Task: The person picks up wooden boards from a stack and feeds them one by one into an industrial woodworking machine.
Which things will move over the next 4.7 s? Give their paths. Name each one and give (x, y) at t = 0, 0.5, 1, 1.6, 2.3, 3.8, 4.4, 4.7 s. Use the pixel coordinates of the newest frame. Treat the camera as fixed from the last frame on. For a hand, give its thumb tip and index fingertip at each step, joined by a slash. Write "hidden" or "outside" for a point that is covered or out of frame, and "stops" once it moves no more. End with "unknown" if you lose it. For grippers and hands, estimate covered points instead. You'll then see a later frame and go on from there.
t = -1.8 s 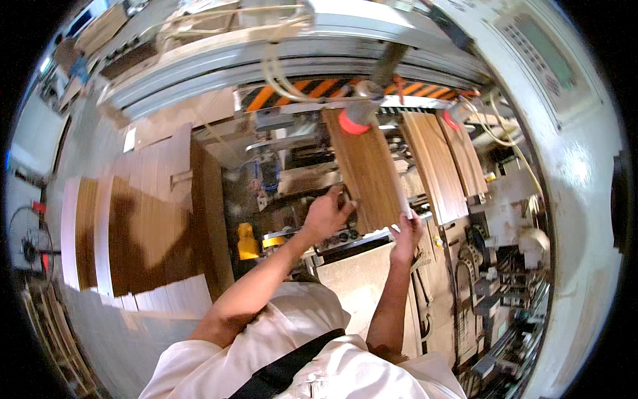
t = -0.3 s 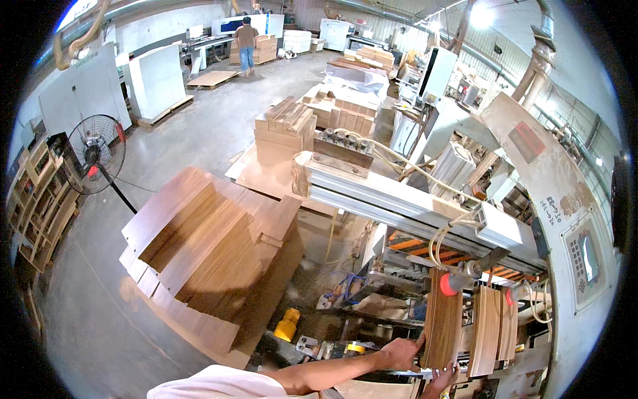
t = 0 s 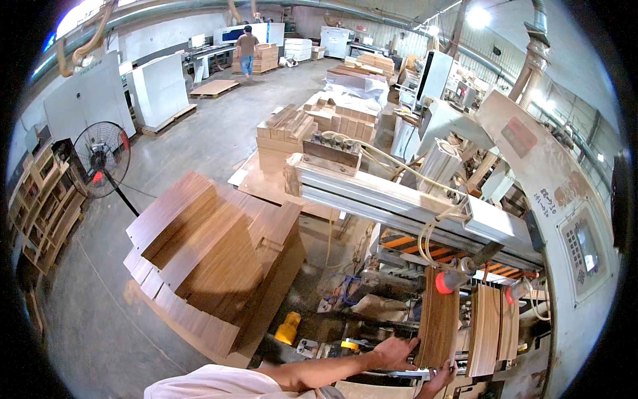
brown wood-grain board: hidden hidden (438, 323) (446, 388) (476, 364) (491, 331) stops
brown wood-grain board: (196, 244) (196, 244) (196, 244) (196, 244) (196, 244) (205, 244) (206, 251) (233, 269)
left hand: (414, 369)/(414, 337) (414, 367)/(413, 339) (416, 367)/(412, 337) (416, 366)/(406, 340) (409, 366)/(407, 339) (203, 275)/(190, 248) (191, 273)/(188, 263) (203, 283)/(204, 277)
right hand: (450, 360)/(454, 360) (447, 363)/(448, 360) (444, 363)/(440, 355) outside outside (396, 372)/(403, 365) (377, 369)/(379, 364) (361, 374)/(363, 367)

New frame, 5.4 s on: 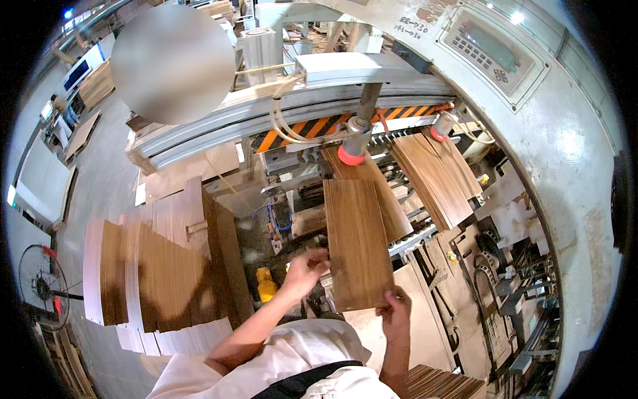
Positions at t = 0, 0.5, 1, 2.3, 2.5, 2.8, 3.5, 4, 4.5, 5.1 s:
brown wood-grain board: (358, 244) (383, 215) (384, 208) (370, 193) stops
left hand: (327, 261)/(324, 251) (372, 204)/(364, 203) (372, 207)/(363, 203) (361, 197)/(360, 203) (362, 199)/(360, 208) (369, 198)/(362, 199) (369, 196)/(364, 206) (376, 236)/(351, 205) (376, 241)/(346, 203) (376, 254)/(350, 206)
right hand: (387, 292)/(385, 290) (425, 258)/(429, 250) (425, 255)/(429, 248) (407, 247)/(415, 234) (414, 251)/(414, 237) (422, 247)/(414, 236) (419, 232)/(419, 229) (413, 215)/(409, 218) stops

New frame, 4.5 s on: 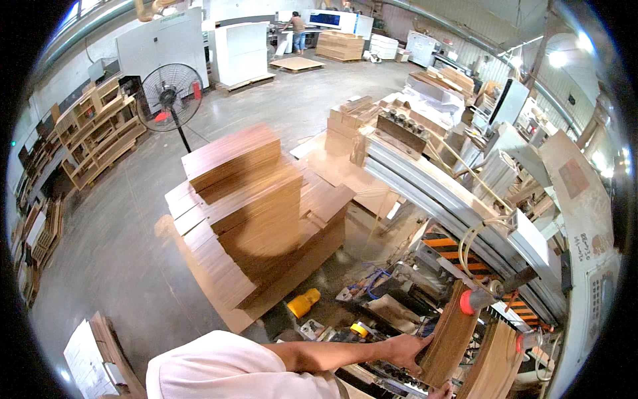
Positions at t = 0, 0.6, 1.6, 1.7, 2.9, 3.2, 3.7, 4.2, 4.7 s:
brown wood-grain board: hidden hidden hidden hidden (444, 351) outside outside (480, 388) (491, 369)
brown wood-grain board: (450, 337) (449, 338) (451, 338) (451, 338) (462, 339) (464, 342) (464, 343) (463, 340) (453, 333)
left hand: (417, 371)/(433, 328) (405, 378)/(432, 333) (406, 379)/(431, 333) (406, 379)/(431, 333) (413, 380)/(432, 331) (412, 381)/(428, 330) (407, 379)/(427, 335) (403, 378)/(424, 345) (368, 347)/(378, 322)
right hand: (450, 387)/(443, 384) (447, 383)/(443, 382) (450, 382)/(444, 383) (450, 382)/(444, 383) (427, 392)/(426, 390) outside unknown

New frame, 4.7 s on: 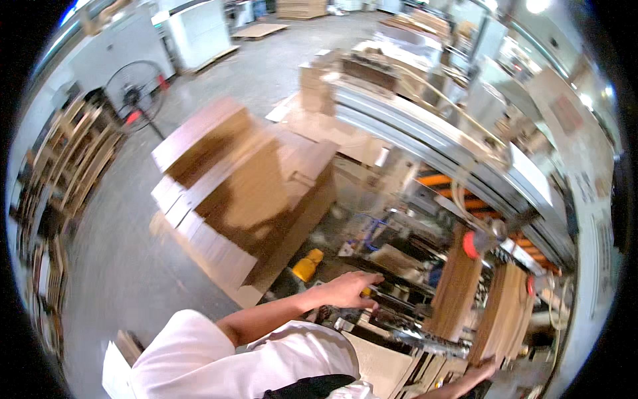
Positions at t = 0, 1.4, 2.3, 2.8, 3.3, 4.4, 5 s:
brown wood-grain board: (227, 170) (264, 207) (447, 318) (451, 294) (456, 285) stops
left hand: (373, 305)/(380, 277) (215, 217)/(212, 222) (417, 299)/(418, 278) (448, 283)/(440, 285) (450, 269)/(436, 272) (447, 277)/(443, 279) (448, 277)/(443, 279)
right hand: (498, 354)/(496, 351) (411, 356)/(414, 350) (421, 368)/(432, 365) (440, 355)/(447, 353) (427, 340)/(445, 336) (434, 349)/(446, 336) (437, 350)/(446, 338)

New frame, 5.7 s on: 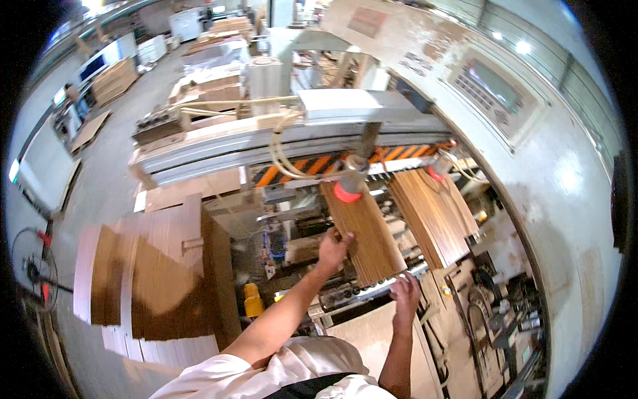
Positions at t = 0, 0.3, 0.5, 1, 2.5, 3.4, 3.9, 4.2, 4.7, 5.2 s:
brown wood-grain board: hidden hidden hidden hidden hidden (371, 234) (405, 278) (437, 304) (448, 262) (431, 216)
left hand: (351, 234)/(342, 230) (355, 242)/(337, 221) (355, 244)/(335, 222) (360, 291)/(343, 263) (363, 288)/(346, 260) (371, 289)/(348, 258) (373, 290)/(343, 270) (368, 289)/(340, 265) (363, 289)/(343, 265) (356, 291)/(347, 264)
right hand: (397, 280)/(405, 273) (400, 265)/(405, 259) (400, 264)/(404, 261) (401, 259)/(405, 258) (402, 261)/(407, 256) (394, 269)/(390, 266) (436, 304)/(432, 298) (477, 337)/(473, 341) (483, 302)/(477, 294) (459, 247)/(458, 252)

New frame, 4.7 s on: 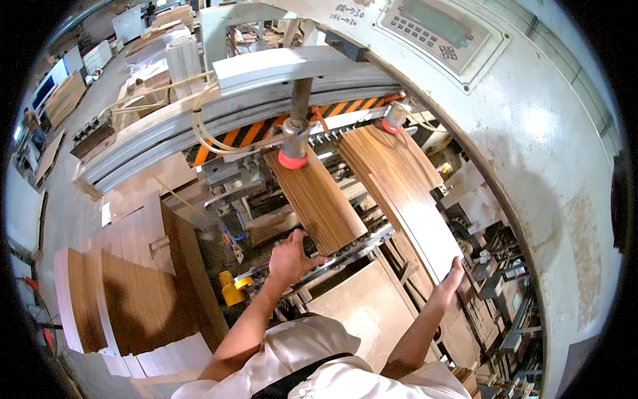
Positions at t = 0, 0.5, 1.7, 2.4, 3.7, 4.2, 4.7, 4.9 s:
brown wood-grain board: (416, 219) (388, 173) stops
brown wood-grain board: (104, 301) (104, 301) (112, 295) (110, 295) (323, 228) (323, 200) (319, 200) (318, 199)
left hand: (326, 260)/(300, 238) (318, 264)/(303, 236) (128, 336)/(107, 329) (127, 345)/(110, 333) (272, 271)/(271, 270) (314, 207)/(311, 208) (300, 201)/(299, 214) (300, 197)/(301, 209)
right hand: (461, 258)/(452, 249) (425, 202)/(425, 207) (312, 270)/(312, 263) (283, 284)/(282, 278) (347, 287)/(354, 276) (367, 249)/(377, 234) (348, 259)/(365, 242) (350, 256)/(366, 238)

